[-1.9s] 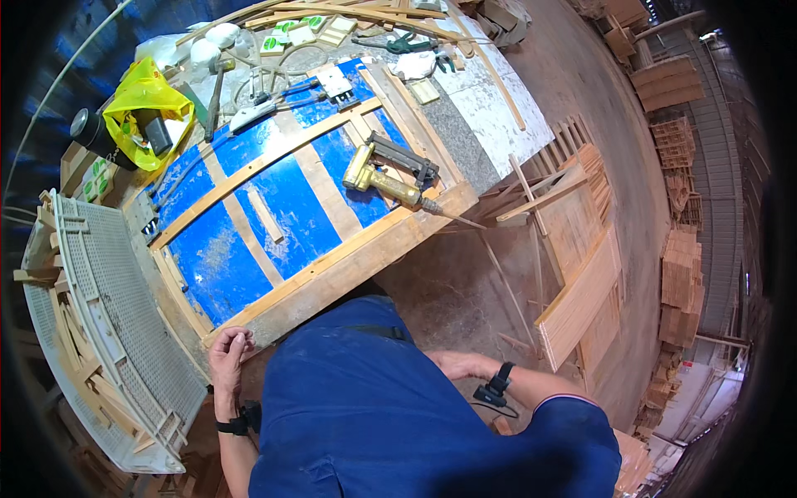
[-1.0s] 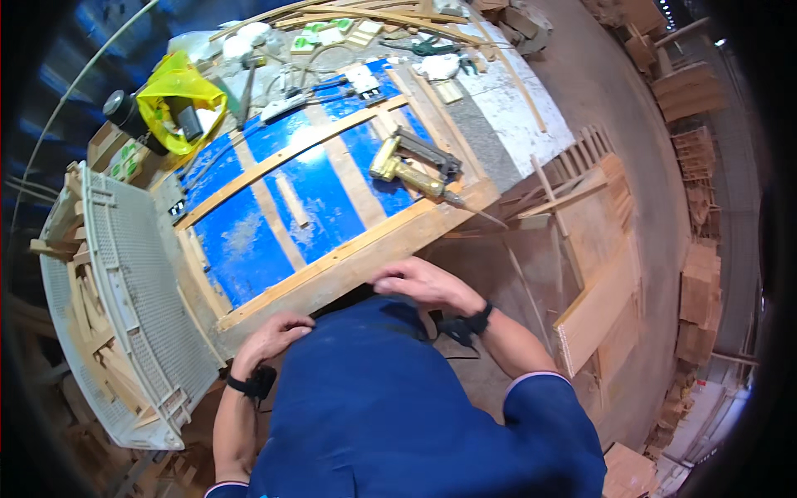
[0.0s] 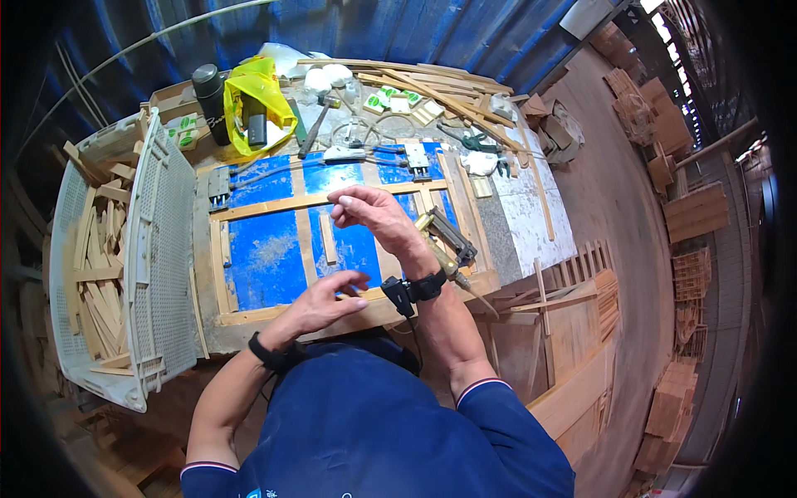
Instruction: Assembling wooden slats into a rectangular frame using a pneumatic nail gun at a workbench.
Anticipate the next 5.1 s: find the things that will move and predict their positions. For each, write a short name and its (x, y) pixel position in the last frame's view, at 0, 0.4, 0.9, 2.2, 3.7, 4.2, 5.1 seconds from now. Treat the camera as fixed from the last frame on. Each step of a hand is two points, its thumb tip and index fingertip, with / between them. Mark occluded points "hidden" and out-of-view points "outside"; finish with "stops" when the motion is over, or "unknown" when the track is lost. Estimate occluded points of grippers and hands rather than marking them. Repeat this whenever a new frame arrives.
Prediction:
black wrist camera with strap and cable: (406, 291) (404, 277) (409, 286) (375, 271) (460, 364) (447, 366) (418, 390)
left hand: (365, 302)/(367, 282) (409, 284)/(404, 263) (419, 294)/(410, 280) (358, 252)/(358, 247) (389, 371)/(384, 367) (380, 364)/(382, 363) (379, 362)/(380, 359)
right hand: (345, 199)/(332, 198) (347, 187)/(343, 194) (364, 217)/(364, 222) (365, 272)/(366, 248) (482, 351)/(467, 344) (470, 357)/(456, 349) (430, 383)/(424, 376)

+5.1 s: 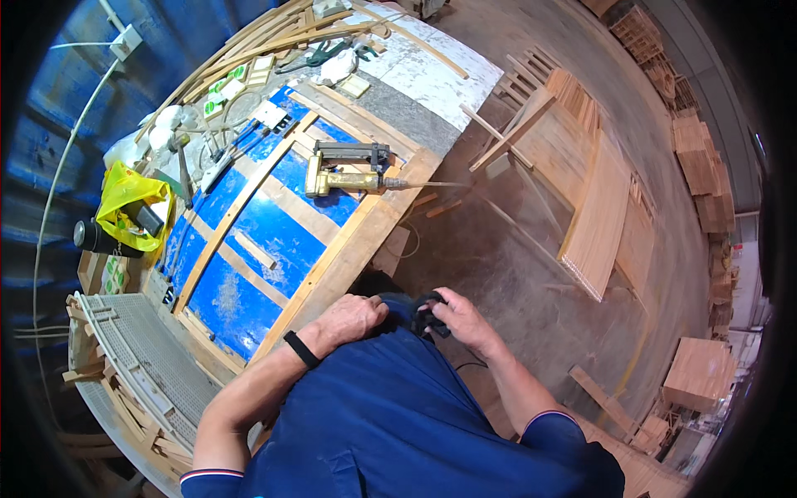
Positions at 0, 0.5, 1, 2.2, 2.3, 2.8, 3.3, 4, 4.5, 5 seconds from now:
black wrist camera with strap and cable: (430, 317) (439, 295) (431, 280) (361, 348) (361, 348) (367, 350) (409, 323) (444, 361) (388, 391) (367, 396)
black belt with buckle: (398, 319) (402, 327) (402, 327) (373, 346) (373, 346) (378, 350) (404, 331) (396, 333) (373, 339) (372, 353)
left hand: (377, 318)/(375, 314) (389, 313)/(393, 304) (345, 307)/(348, 303) (340, 379)/(348, 374) (341, 378)/(348, 374) (355, 379)/(359, 371) (397, 348)/(397, 348) (367, 315)/(350, 325) (388, 309)/(373, 296) (410, 381)/(405, 372)
right hand: (432, 306)/(424, 303) (449, 276)/(432, 278) (440, 256)/(414, 268) (367, 348)/(360, 358) (366, 348)/(360, 358) (371, 353)/(368, 361) (415, 331)/(410, 337) (447, 368)/(430, 360) (389, 386)/(379, 379) (362, 396)/(366, 384)

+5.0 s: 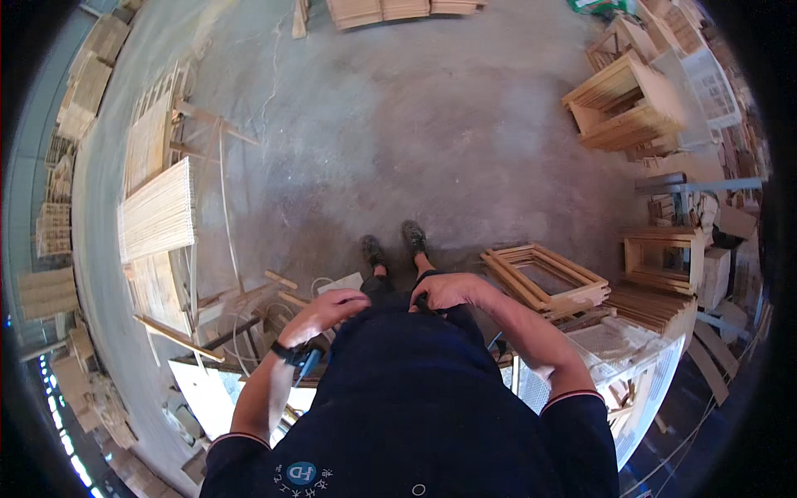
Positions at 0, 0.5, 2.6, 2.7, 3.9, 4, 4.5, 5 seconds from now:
black wrist camera with strap and cable: (422, 301) (417, 302) (509, 279) (511, 280) (473, 276) (475, 271) (459, 232) (448, 234)
black belt with buckle: (392, 308) (402, 311) (489, 291) (491, 292) (455, 277) (456, 277) (463, 282) (456, 281)
left hand: (363, 306)/(367, 304) (394, 317)/(395, 314) (274, 301)/(277, 305) (272, 304)/(274, 308) (442, 267)/(446, 259) (444, 267)/(447, 261) (454, 269)/(458, 256) (446, 274)/(452, 260)
right hand: (421, 315)/(414, 308) (427, 314)/(410, 307) (499, 259)/(491, 262) (502, 260)/(494, 263) (457, 258)/(450, 263) (466, 247)/(454, 252) (454, 216)/(440, 219) (441, 221)/(431, 220)

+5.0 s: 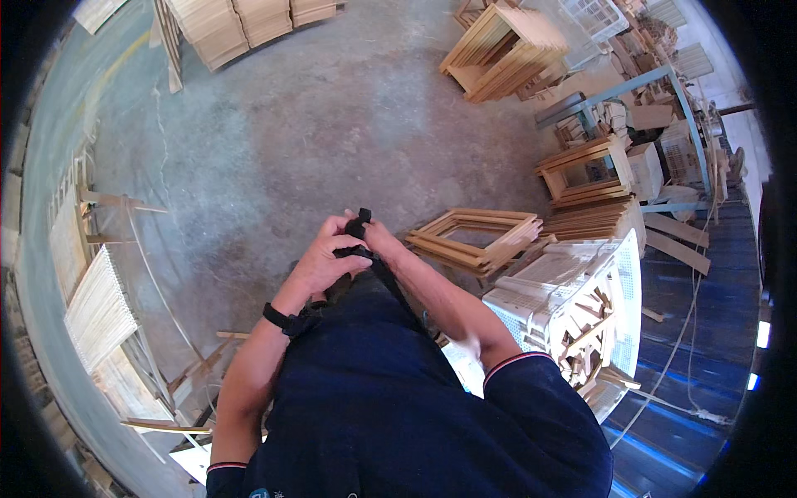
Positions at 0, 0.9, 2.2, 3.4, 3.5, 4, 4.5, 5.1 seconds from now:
black wrist camera with strap and cable: (356, 228) (332, 233) (355, 249) (328, 271) (336, 267) (346, 267) (360, 271) (341, 278)
black wrist camera with strap and cable: (289, 321) (289, 321) (289, 321) (274, 304) (283, 298) (304, 293) (304, 301) (296, 323)
black belt with buckle: (381, 269) (420, 255) (335, 302) (326, 301) (323, 297) (328, 290) (333, 296) (333, 311)
left hand: (366, 265)/(367, 250) (336, 267)/(338, 256) (347, 264)/(350, 262) (310, 216)/(309, 213) (312, 228)/(309, 225) (321, 256)/(317, 252) (337, 291)/(338, 290) (315, 316)/(314, 307)
right hand: (347, 218)/(338, 221) (406, 246)/(396, 264) (330, 313)/(327, 316) (311, 313)/(304, 293) (307, 309)/(305, 287) (311, 301)/(318, 288) (313, 307)/(325, 302) (317, 323)/(322, 315)

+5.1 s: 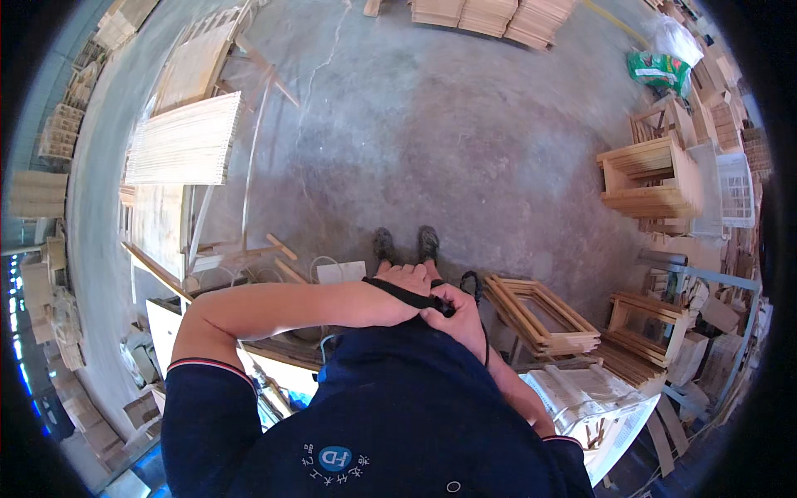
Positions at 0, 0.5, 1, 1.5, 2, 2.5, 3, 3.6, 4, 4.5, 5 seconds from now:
black wrist camera with strap and cable: (421, 300) (433, 288) (452, 279) (451, 280) stops
black belt with buckle: (443, 308) (451, 299) hidden hidden hidden hidden hidden hidden hidden (331, 367) (325, 367)
left hand: (416, 298)/(417, 289) (378, 335)/(397, 326) (323, 376)/(321, 378) (349, 384)/(350, 374) (333, 382)/(339, 372) (310, 367)/(318, 366) (311, 363)/(322, 357) (342, 367)/(348, 359) (298, 361)/(323, 354) (340, 378)/(326, 339) (323, 376)/(306, 348)
right hand: (424, 309)/(430, 304) (434, 297)/(439, 295) (459, 286)/(461, 290) (465, 281)/(467, 284) stops

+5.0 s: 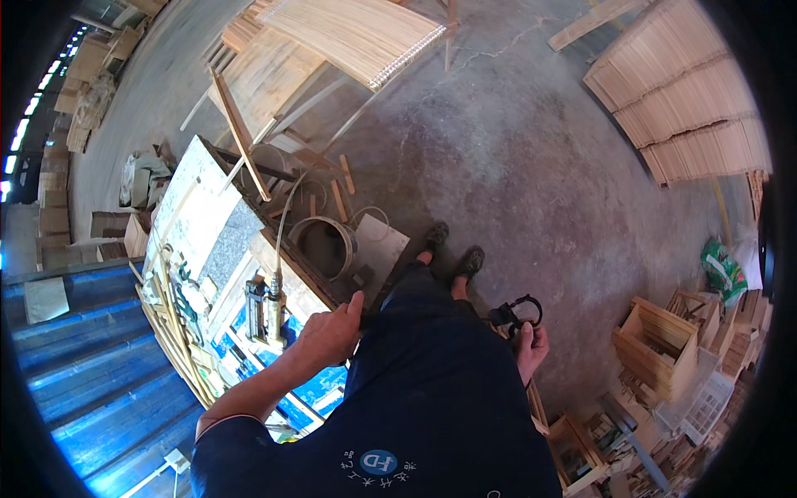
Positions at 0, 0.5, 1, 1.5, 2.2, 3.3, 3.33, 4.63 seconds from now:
black wrist camera with strap and cable: (513, 314) (519, 314) (525, 315) (537, 321) (527, 320) (502, 300) (503, 300) (464, 259)
black belt with buckle: (361, 324) (356, 314) (322, 321) (353, 297) (405, 308) (474, 316) (474, 316) (457, 301)
left hand: (356, 332)/(357, 296) (343, 311)/(348, 294) (301, 269)/(319, 277) (366, 243)/(373, 255) (429, 297)/(426, 314) (457, 324)/(459, 322) (458, 323)/(460, 321) (460, 316)/(465, 308)
right hand: (527, 325)/(523, 327) (531, 326)/(525, 328) (540, 326)/(531, 325) (553, 331)/(544, 327) (537, 333)/(533, 328) (508, 314)/(503, 306) (507, 313)/(502, 305) (473, 319)/(480, 287)

